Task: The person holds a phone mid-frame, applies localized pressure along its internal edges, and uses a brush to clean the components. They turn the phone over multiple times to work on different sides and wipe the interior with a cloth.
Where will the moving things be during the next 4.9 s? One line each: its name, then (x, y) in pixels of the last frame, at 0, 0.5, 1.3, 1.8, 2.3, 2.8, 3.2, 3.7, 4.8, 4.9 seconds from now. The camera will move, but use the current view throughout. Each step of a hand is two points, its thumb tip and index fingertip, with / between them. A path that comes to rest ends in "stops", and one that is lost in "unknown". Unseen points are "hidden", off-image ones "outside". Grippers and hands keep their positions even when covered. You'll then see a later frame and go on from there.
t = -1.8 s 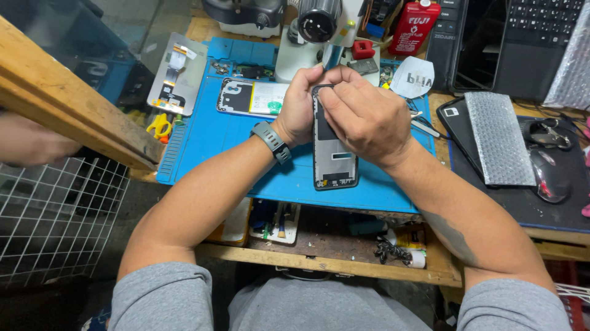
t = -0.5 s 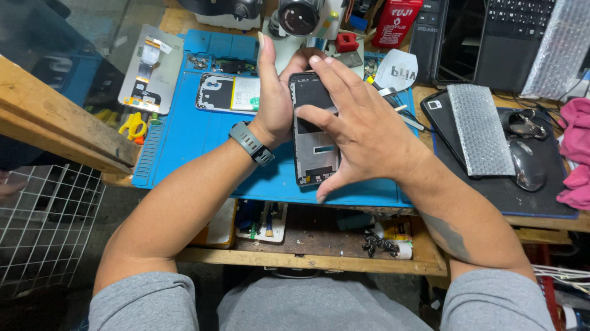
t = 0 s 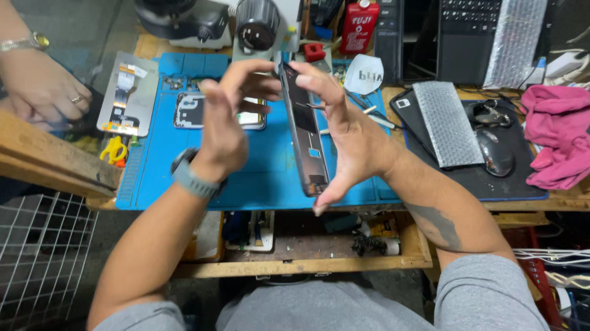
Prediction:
black phone mid-frame: (304, 131) (299, 161) (237, 114) (233, 112) (236, 112) stops
left hand: (207, 88)/(271, 70) (296, 154)/(286, 119) (237, 120)/(252, 107) (235, 112)/(254, 119) (243, 119)/(257, 111) (242, 121)/(255, 107) (241, 121)/(256, 107) stops
right hand: (318, 215)/(303, 78) (339, 205)/(276, 85) (268, 136)/(268, 128) (259, 136)/(265, 129) (259, 129)/(265, 123) (259, 131)/(264, 123) (260, 135)/(266, 128) (260, 121)/(252, 110) stops

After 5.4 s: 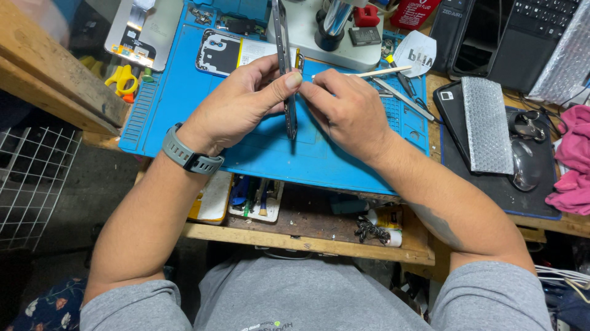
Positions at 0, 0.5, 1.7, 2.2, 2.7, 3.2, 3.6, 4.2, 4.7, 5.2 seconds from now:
thin metal scraping tool: (383, 96) (382, 108) (385, 105) hidden hidden hidden hidden hidden hidden hidden
right hand: (306, 102)/(303, 88) (308, 124)/(304, 112) (305, 103)/(307, 96) (306, 94)/(304, 85) (303, 98)/(304, 90) (305, 92)/(306, 84) (304, 94)/(305, 89) (302, 97)/(306, 92) stops

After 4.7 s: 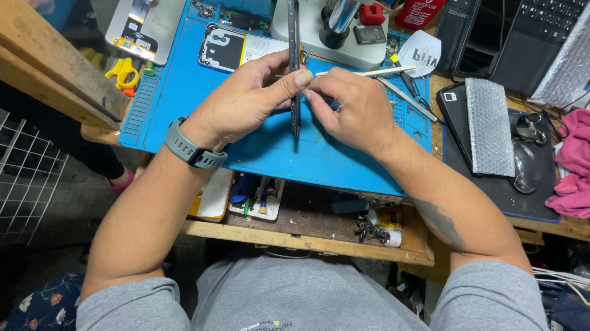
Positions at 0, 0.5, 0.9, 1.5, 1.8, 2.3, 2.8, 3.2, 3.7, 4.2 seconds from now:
right hand: (307, 95)/(311, 91) (308, 96)/(311, 93) (308, 101)/(311, 97) (309, 104)/(312, 101) (309, 98)/(314, 93) (307, 96)/(308, 88) (304, 114)/(304, 103) (305, 99)/(306, 89) (305, 106)/(306, 93) (308, 124)/(307, 112)

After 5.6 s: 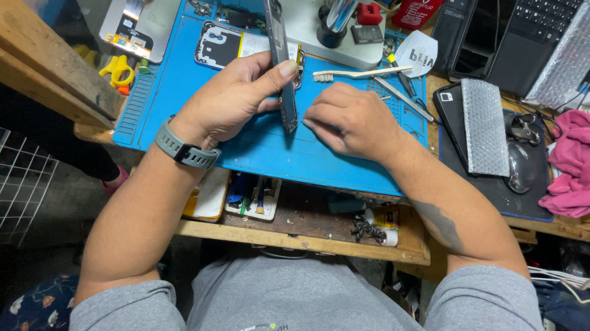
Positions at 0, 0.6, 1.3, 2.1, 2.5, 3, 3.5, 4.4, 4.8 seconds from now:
black phone mid-frame: (280, 59) (275, 57) (282, 58) (290, 63) (290, 63) (287, 63) (282, 61) (299, 82) (306, 86)
thin metal scraping tool: hidden (382, 102) (383, 95) (384, 87) (385, 89) (384, 101) (383, 114) hidden hidden
left hand: (288, 66)/(300, 73) (283, 59)/(295, 72) (292, 68)/(303, 69) (299, 76)/(308, 57) (298, 76)/(305, 53) (298, 74)/(306, 57) (296, 71)/(303, 65) (304, 98)/(317, 55) (310, 111)/(323, 85)
right hand: (307, 124)/(311, 118) (301, 106)/(305, 99) (302, 101)/(305, 93) (308, 84)/(308, 71) (309, 90)/(304, 73) (305, 106)/(303, 94) (305, 124)/(303, 113) (330, 78)/(331, 69) (341, 51)/(340, 42)

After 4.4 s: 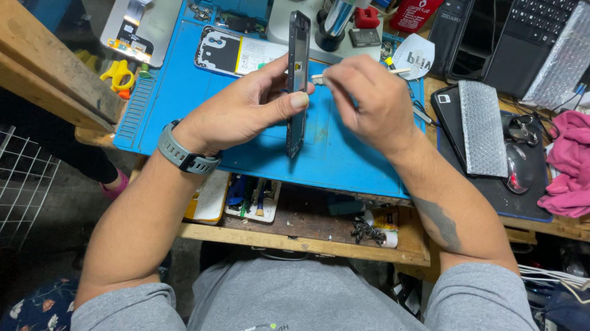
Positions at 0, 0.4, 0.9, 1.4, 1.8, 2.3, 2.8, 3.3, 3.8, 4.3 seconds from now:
black phone mid-frame: (298, 85) (304, 89) (305, 89) (304, 90) (303, 91) (293, 69) (282, 73) (288, 88) stops
left hand: (303, 101)/(315, 58) (309, 114)/(322, 88) (312, 115)/(324, 89) (309, 115)/(324, 84) (308, 111)/(320, 80) (303, 119)/(283, 18) (309, 126)/(283, 32) (316, 142)/(288, 42) (302, 141)/(275, 43) (298, 143)/(270, 42)
right hand: (328, 81)/(330, 72) (339, 55)/(338, 45) (336, 57)/(334, 45) (336, 56)/(333, 45) (333, 55)/(334, 45) (331, 95)/(332, 86) (333, 114)/(331, 105) (355, 93)/(356, 79) (360, 100)/(368, 90) (362, 93)/(363, 88)

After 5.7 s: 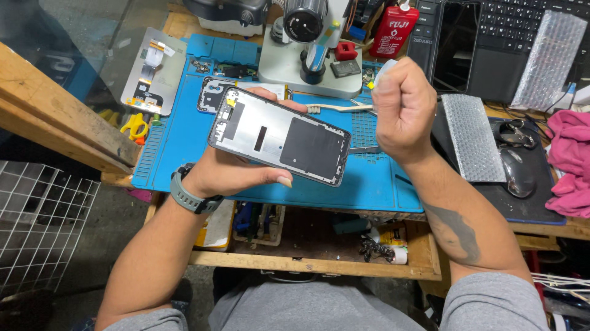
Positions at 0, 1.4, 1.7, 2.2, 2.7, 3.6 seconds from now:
black phone mid-frame: (279, 137) (290, 145) (293, 149) stops
left hand: (288, 183)/(277, 98) (298, 191)/(293, 115) (303, 193)/(301, 123) (306, 193)/(302, 124) (307, 183)/(302, 120) (311, 179)/(295, 121)
right hand: (382, 75)/(382, 91) (334, 131)/(334, 134) (328, 132)/(335, 135) (329, 139)/(337, 134) (327, 127)/(316, 122) (338, 108)/(319, 90)

